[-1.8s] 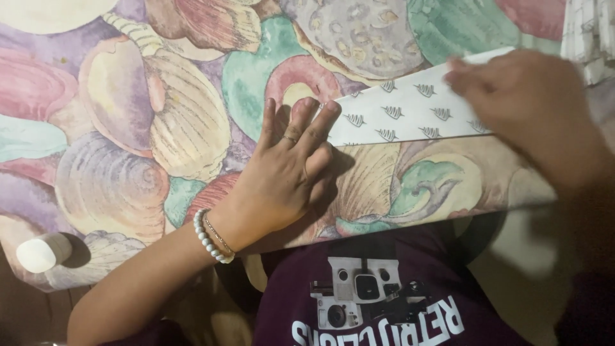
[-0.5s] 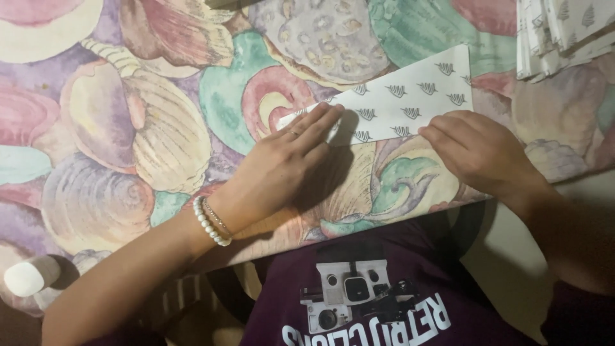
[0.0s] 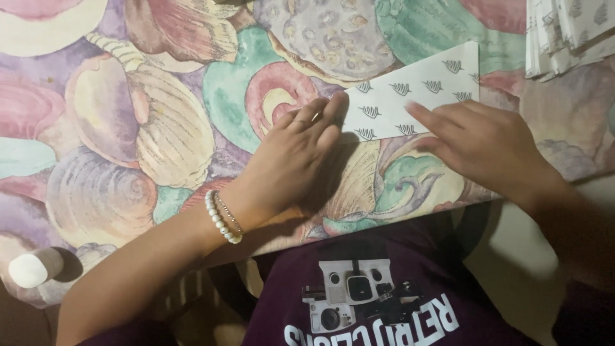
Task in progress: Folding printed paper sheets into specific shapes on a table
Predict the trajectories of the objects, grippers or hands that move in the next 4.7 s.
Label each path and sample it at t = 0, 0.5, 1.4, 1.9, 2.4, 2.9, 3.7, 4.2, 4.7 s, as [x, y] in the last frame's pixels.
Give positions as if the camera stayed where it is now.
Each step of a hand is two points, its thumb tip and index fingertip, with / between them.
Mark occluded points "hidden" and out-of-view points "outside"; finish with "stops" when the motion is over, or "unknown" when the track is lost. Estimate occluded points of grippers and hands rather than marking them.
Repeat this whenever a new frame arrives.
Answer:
white leaf-printed paper sheet: [402, 99] [400, 99] [401, 98] [400, 99] [396, 101] [401, 100] [396, 126] [455, 58] outside
left hand: [349, 149]/[334, 136] [330, 150]/[341, 131] [358, 160]/[354, 144] [351, 154]/[340, 148] [351, 147]/[351, 133] [303, 210]/[293, 134] [264, 150]/[291, 100] [260, 133]/[277, 90] [233, 52]/[229, 13]
right hand: [415, 148]/[408, 110] [429, 55]/[466, 125] [456, 133]/[445, 125] [450, 141]/[445, 133] [397, 121]/[397, 67] [460, 68]/[456, 51] [403, 92]/[400, 76] [512, 14]/[493, 24] outside

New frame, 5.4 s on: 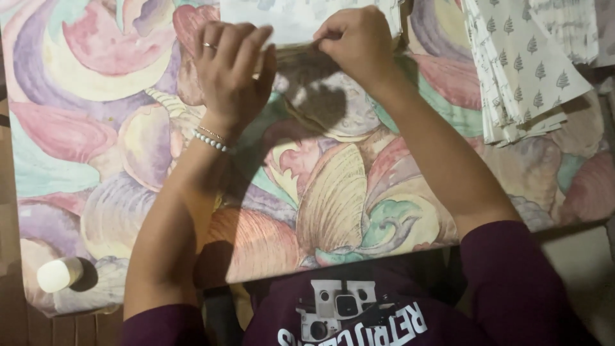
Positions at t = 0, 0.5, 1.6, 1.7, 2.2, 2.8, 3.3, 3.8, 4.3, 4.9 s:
white leaf-printed paper sheet: [298, 14] [303, 9] [299, 17] [296, 18] [304, 21] [330, 9] [296, 115] [308, 77] [300, 79] [298, 82]
left hand: [269, 40]/[270, 32] [280, 64]/[286, 42] [273, 46]/[276, 54] [269, 45]/[273, 52] [261, 36]/[264, 38] [209, 3]/outside [255, 115]/[246, 101] [242, 95]/[237, 83] [212, 94]/[217, 98] [204, 94]/[213, 89]
right hand: [317, 38]/[313, 38] [345, 10]/[333, 10] [322, 11]/outside [320, 15]/[326, 9] [320, 20]/[321, 19] [335, 18]/outside [322, 168]/[299, 146] [375, 82]/[415, 4] [372, 83]/[422, 9] [375, 83]/[420, 21]

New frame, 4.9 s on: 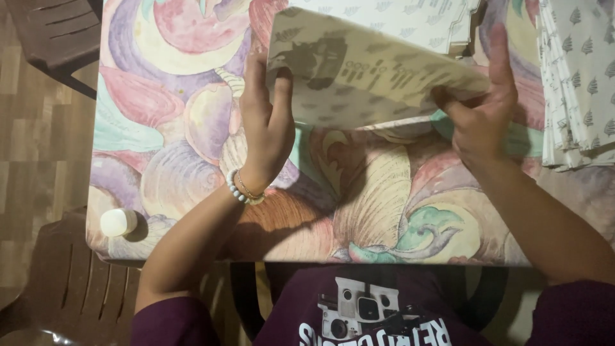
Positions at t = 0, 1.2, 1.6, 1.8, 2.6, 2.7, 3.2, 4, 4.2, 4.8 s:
white leaf-printed paper sheet: [365, 75] [361, 66] [361, 63] [361, 61] [362, 66] [362, 66] [357, 64] [350, 80] [375, 160] [379, 173]
left hand: [283, 73]/[290, 70] [290, 78]/[293, 64] [290, 73]/[294, 57] [286, 74]/[293, 60] [284, 76]/[292, 73] [288, 75]/[291, 65] [293, 82]/[296, 63] [294, 97]/[301, 85] [312, 160]/[317, 161] [319, 108]/[328, 113]
right hand: [436, 88]/[497, 29] [420, 91]/[439, 75] [414, 91]/[425, 71] [421, 92]/[429, 71] [412, 91]/[426, 83] [411, 89]/[425, 76] [442, 46]/[469, 1] [381, 35]/[391, 45] [386, 94]/[380, 97] [362, 119]/[360, 119]

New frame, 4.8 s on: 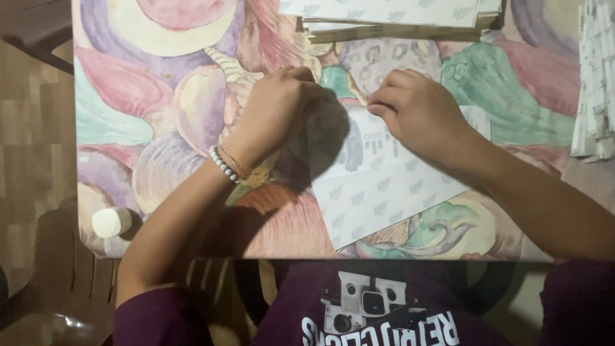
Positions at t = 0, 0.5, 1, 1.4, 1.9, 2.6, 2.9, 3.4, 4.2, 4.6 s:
left hand: [323, 96]/[333, 101] [325, 103]/[327, 101] [318, 101]/[319, 106] [321, 114]/[323, 114] [322, 124]/[319, 124] [293, 143]/[295, 124] [331, 139]/[348, 116] [347, 138]/[354, 112] [363, 141]/[369, 110] [357, 147]/[362, 118]
right hand: [371, 106]/[369, 106] [371, 107]/[371, 105] [370, 107]/[372, 105] [386, 115]/[377, 115] [390, 119]/[351, 104] [407, 115]/[351, 110] [403, 120]/[375, 127] [460, 116]/[443, 117] [473, 127]/[430, 115] [468, 128]/[414, 109]

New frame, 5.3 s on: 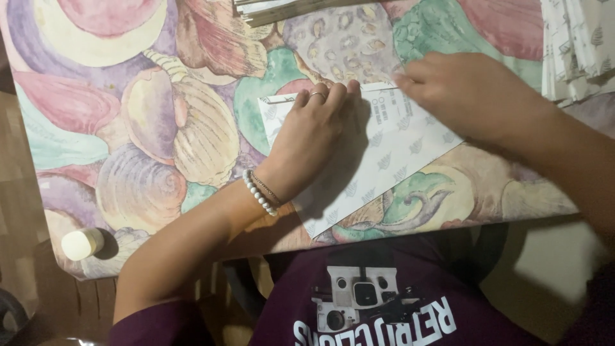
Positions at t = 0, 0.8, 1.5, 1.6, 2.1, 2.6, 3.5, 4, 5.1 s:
white leaf-printed paper sheet: [357, 149] [364, 151] [361, 146] [361, 146] [360, 144] [359, 145] [366, 144] [358, 148] [405, 25]
left hand: [333, 119]/[351, 84] [349, 124]/[377, 85] [404, 126]/[401, 78] [387, 121]/[399, 78] [381, 117]/[394, 79] [292, 136]/[297, 91] [360, 113]/[379, 83] [370, 82]/[380, 73] [344, 84]/[357, 55]
right hand: [454, 97]/[397, 80] [443, 92]/[424, 91] [457, 87]/[451, 89] [460, 77]/[444, 78] [482, 83]/[439, 82] [485, 77]/[445, 78] [498, 57]/[470, 37] [513, 52]/[488, 22] [412, 79]/outside

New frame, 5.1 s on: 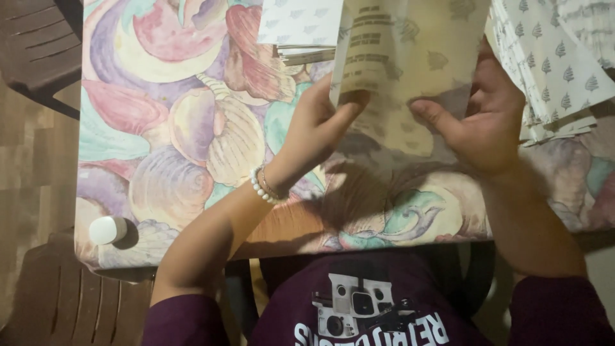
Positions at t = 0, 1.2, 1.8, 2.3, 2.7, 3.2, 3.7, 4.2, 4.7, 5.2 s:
white leaf-printed paper sheet: [408, 67] [399, 129] [420, 143] [422, 143] [417, 144] [411, 142] [401, 144] [406, 143] [408, 144] [411, 144]
left hand: [365, 101]/[375, 82] [309, 125]/[316, 117] [327, 176]/[330, 163] [322, 172]/[330, 163] [315, 196]/[327, 163] [318, 191]/[324, 167] [333, 179]/[336, 161] [341, 178]/[333, 171] [330, 173]/[334, 167] [334, 170]/[342, 161]
right hand: [413, 101]/[451, 40] [359, 188]/[354, 175] [349, 199]/[350, 169] [361, 171]/[354, 153] [357, 169]/[352, 156] [380, 172]/[371, 165] [402, 168]/[391, 163] [411, 168]/[397, 163] [423, 164]/[410, 164] [376, 180]/[362, 143]

